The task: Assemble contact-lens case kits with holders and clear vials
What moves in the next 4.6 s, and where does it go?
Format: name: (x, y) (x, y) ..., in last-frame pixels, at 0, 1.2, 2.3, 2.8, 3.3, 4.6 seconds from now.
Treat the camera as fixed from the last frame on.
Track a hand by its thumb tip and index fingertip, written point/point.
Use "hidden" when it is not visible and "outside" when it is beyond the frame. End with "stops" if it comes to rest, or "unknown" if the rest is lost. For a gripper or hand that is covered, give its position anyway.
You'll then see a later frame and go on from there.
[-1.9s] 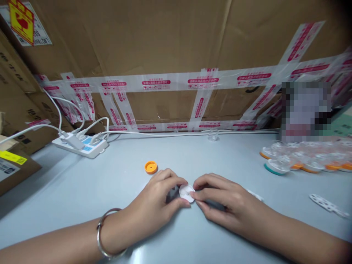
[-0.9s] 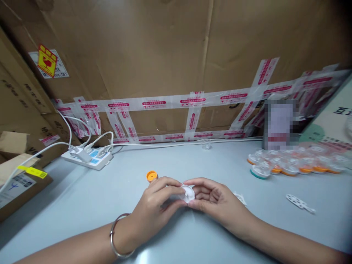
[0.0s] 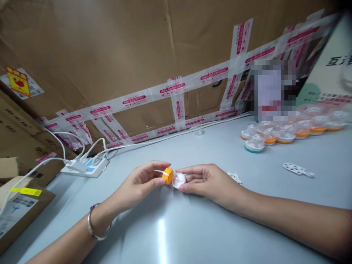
white round lid: (179, 180) (182, 180) (183, 188) (183, 189) (181, 189) (170, 193)
orange screw cap: (168, 175) (173, 179) (176, 187) (176, 189) (174, 190) (165, 190)
small white lens basket: (232, 176) (232, 176) (232, 176) (232, 176) (232, 176) (191, 173)
left hand: (168, 178)/(171, 166) (174, 185)/(177, 171) (179, 194)/(181, 186) (179, 197)/(181, 186) (178, 201)/(184, 184) (174, 199)/(172, 171)
right hand: (177, 189)/(173, 174) (179, 191)/(178, 179) (183, 198)/(180, 194) (184, 200)/(181, 196) (180, 199)/(179, 186) (188, 168)/(188, 172)

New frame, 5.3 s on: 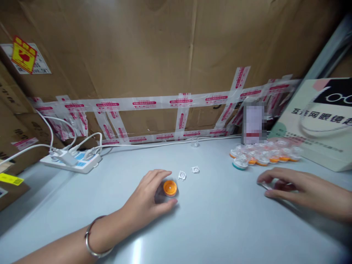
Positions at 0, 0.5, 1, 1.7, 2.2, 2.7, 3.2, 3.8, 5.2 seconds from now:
white perforated lens holder stem: (267, 186) (197, 182) (177, 182) (192, 164) (190, 174) (190, 175) stops
small white lens basket: (196, 169) hidden hidden hidden hidden hidden hidden hidden (186, 175)
left hand: (172, 200)/(174, 175) (174, 200)/(178, 182) (174, 192)/(176, 177) (182, 175)/(183, 173) (189, 182)/(187, 175) (189, 181)/(189, 173) (190, 179)/(191, 173) (192, 184)/(193, 174) (188, 183)/(185, 176)
right hand: (264, 189)/(261, 188) (194, 179)/(194, 173) (183, 181)/(184, 175) (194, 165)/(192, 160) (192, 176)/(189, 171) (193, 176)/(190, 169) (191, 177)/(189, 168) (193, 174)/(194, 169) (189, 180)/(181, 169)

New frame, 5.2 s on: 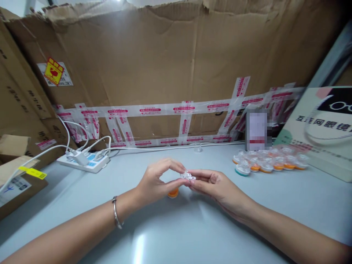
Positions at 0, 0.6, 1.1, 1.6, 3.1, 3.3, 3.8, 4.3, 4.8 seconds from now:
orange screw cap: (173, 193) (173, 193) (173, 193) (173, 193) (173, 193) (173, 193) (173, 193) (182, 190) (186, 193)
white perforated lens holder stem: (189, 177) (191, 179) (191, 178) (193, 180) (194, 179) (191, 180) (165, 176) (171, 182) (175, 185)
left hand: (188, 183)/(185, 176) (190, 185)/(189, 179) (188, 183)/(184, 180) (189, 183)/(186, 186) (193, 186)/(196, 178) (195, 187)/(197, 177) (170, 179)/(167, 177) (174, 185)/(172, 184) (175, 187)/(175, 190)
right hand: (189, 181)/(183, 171) (190, 184)/(183, 171) (192, 181)/(186, 174) (192, 181)/(192, 179) (193, 179)/(196, 177) (196, 175)/(193, 168) (176, 201)/(176, 182) (176, 197)/(172, 188) (178, 197)/(175, 192)

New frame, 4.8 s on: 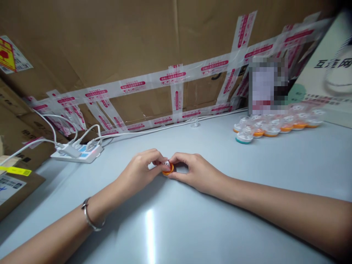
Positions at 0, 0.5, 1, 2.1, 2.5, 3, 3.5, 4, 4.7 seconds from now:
orange screw cap: (168, 170) (167, 166) (166, 160) (164, 163) (165, 167) (164, 165) (164, 161) (185, 135) (178, 144)
white perforated lens holder stem: (167, 164) (167, 157) (163, 152) (162, 155) (163, 157) (163, 156) (164, 153) (183, 129) (174, 143)
clear plastic vial: (195, 122) (195, 122) (195, 122) (195, 122) (195, 122) (195, 122) (195, 122) (195, 122) (149, 154)
left hand: (167, 166)/(166, 169) (167, 168)/(164, 152) (169, 161)/(162, 148) (171, 164)/(171, 163) (171, 169)/(172, 166) (171, 168)/(173, 164) (172, 165)/(174, 157) (185, 125)/(187, 115) (149, 153)/(149, 140)
right hand: (170, 175)/(167, 170) (169, 174)/(169, 155) (170, 164)/(173, 153) (174, 157)/(166, 162) (172, 165)/(168, 167) (173, 164)/(164, 164) (174, 159)/(165, 156) (192, 134)/(186, 130) (186, 144)/(182, 138)

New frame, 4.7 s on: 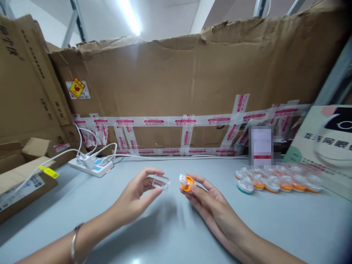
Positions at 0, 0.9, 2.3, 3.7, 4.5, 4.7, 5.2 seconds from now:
white round lid: hidden (183, 206) (177, 203) (179, 199) (177, 201) stops
orange screw cap: (187, 184) (176, 206) (173, 204) (173, 200) (148, 211) (149, 214) (149, 214)
white perforated lens holder stem: (183, 180) (168, 204) (164, 205) (164, 200) stops
clear plastic vial: (161, 183) (162, 204) (166, 248) stops
left hand: (162, 183)/(164, 172) (160, 209)/(163, 195) (170, 212)/(177, 195) (172, 211)/(178, 193) (148, 217)/(156, 212) (154, 222)/(162, 206) (163, 217)/(175, 199)
right hand: (192, 184)/(189, 177) (176, 212)/(178, 199) (175, 208)/(176, 204) (176, 202)/(170, 191) (180, 203)/(174, 193) (179, 204)/(174, 194) (177, 206)/(171, 194)

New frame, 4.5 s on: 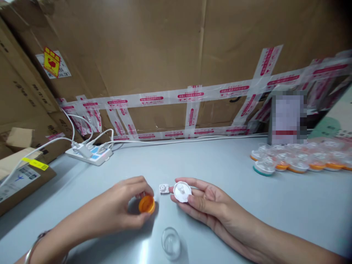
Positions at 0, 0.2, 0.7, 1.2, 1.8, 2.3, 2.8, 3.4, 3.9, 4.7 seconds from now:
white round lid: (182, 191) (182, 193) (181, 193) (181, 198) (184, 200) (186, 202) (190, 203) (186, 196) (187, 197) (187, 191)
orange screw cap: (147, 205) (148, 208) (148, 208) (157, 196) (173, 190) (178, 194) (183, 201) (179, 199) (181, 198) (181, 192)
left hand: (148, 210)/(157, 204) (155, 215)/(164, 196) (165, 211)/(180, 189) (156, 201)/(167, 190) (168, 194)/(178, 181) (171, 199)/(184, 187) (176, 206)/(192, 193) (173, 203)/(187, 193) (177, 204)/(189, 193) (175, 199)/(185, 183)
right hand: (186, 195)/(178, 181) (185, 195)/(178, 182) (183, 199)/(175, 182) (178, 207)/(174, 195) (180, 219)/(177, 196) (180, 219)/(175, 198) (181, 219)/(175, 202) (180, 205)/(175, 179) (182, 195)/(179, 180) (188, 195)/(187, 190)

